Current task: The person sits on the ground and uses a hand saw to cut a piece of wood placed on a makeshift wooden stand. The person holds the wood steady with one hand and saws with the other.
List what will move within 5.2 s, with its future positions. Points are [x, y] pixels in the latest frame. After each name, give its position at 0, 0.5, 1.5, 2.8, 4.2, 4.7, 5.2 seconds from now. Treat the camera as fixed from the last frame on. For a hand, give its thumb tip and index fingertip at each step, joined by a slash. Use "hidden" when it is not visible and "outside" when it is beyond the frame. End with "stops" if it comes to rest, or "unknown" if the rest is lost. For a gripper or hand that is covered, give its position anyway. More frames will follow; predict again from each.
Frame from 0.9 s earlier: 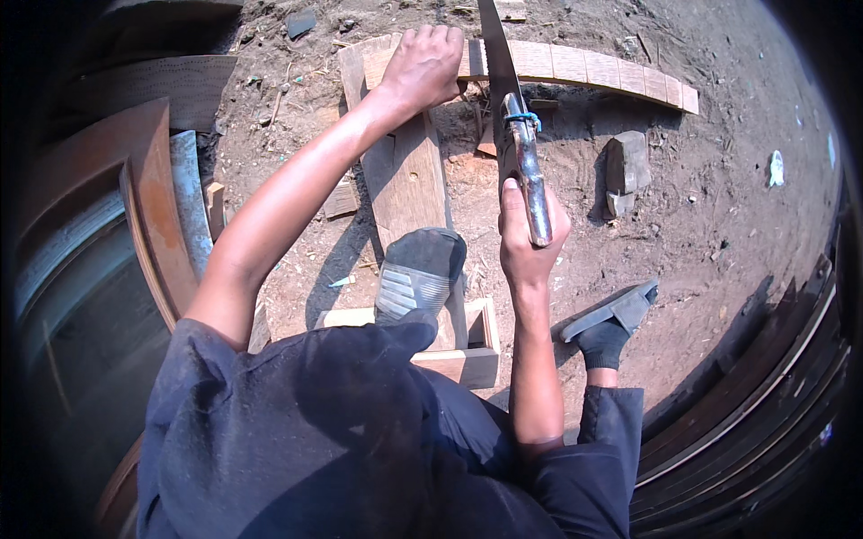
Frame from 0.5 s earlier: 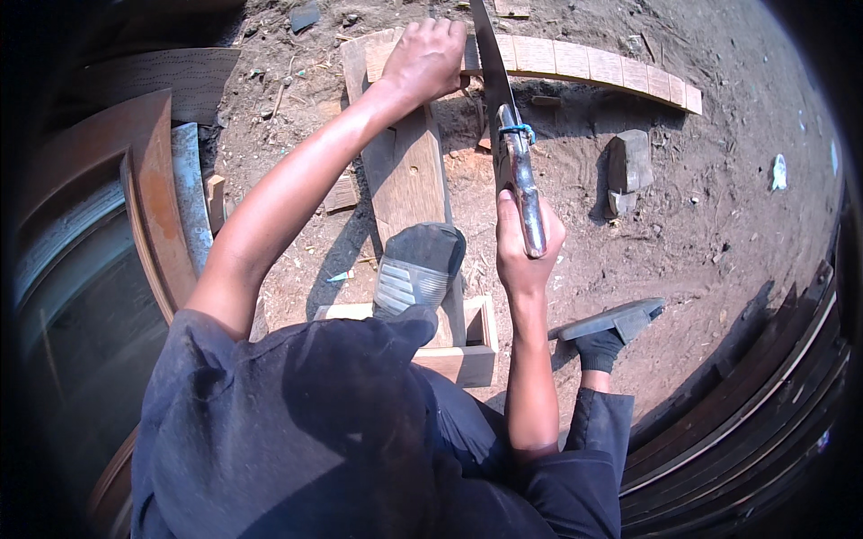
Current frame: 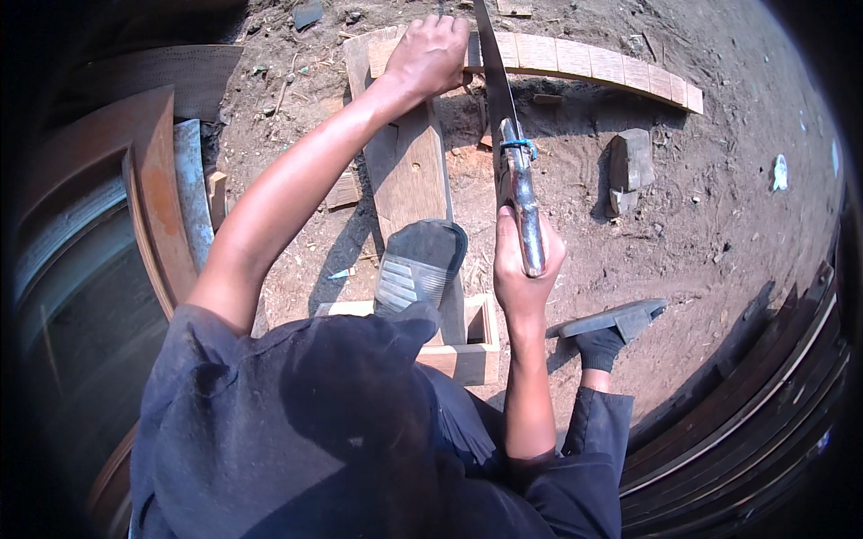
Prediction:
hand saw with blue cord on handle: [514, 146] [514, 128] [498, 77] [516, 107] [527, 160] [518, 153] [515, 139]
left hand: [454, 58]/[452, 37] [455, 49]/[452, 34] [455, 54]/[453, 34] [462, 67]/[458, 34] [472, 64]/[456, 29] [463, 62]/[452, 28] [469, 66]/[454, 30]
right hand: [507, 209]/[504, 219] [506, 199]/[503, 205] [501, 159]/[497, 167] [511, 171]/[510, 187] [522, 219]/[521, 231] [514, 220]/[511, 226] [515, 208]/[511, 219]

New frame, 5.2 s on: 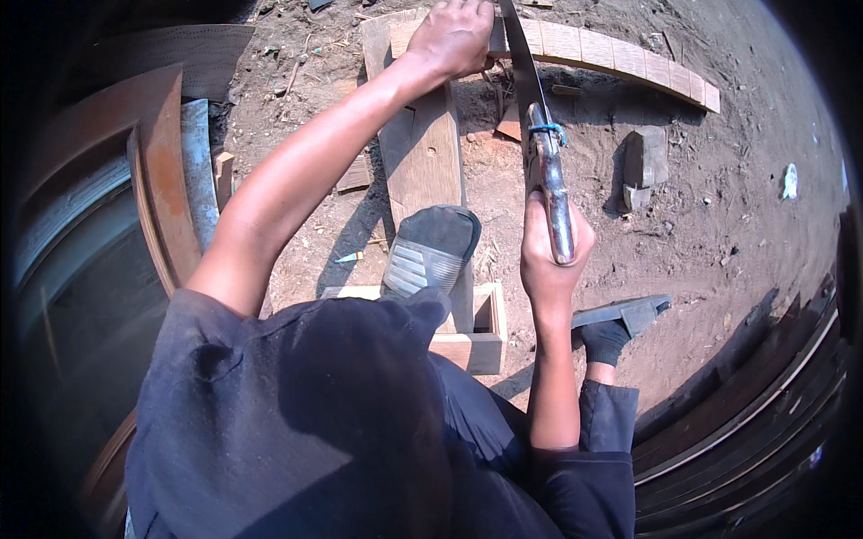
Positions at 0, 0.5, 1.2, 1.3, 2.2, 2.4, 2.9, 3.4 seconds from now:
hand saw with blue cord on handle: [542, 129] [542, 103] [544, 131] [539, 151] [543, 156] [542, 69] [544, 105] [545, 80]
right hand: [538, 199]/[533, 210] [534, 173]/[530, 182] [534, 195]/[531, 203] [530, 213]/[524, 218] [535, 212]/[532, 214] [535, 133]/[533, 147] [536, 171]/[533, 182] [535, 149]/[533, 165]

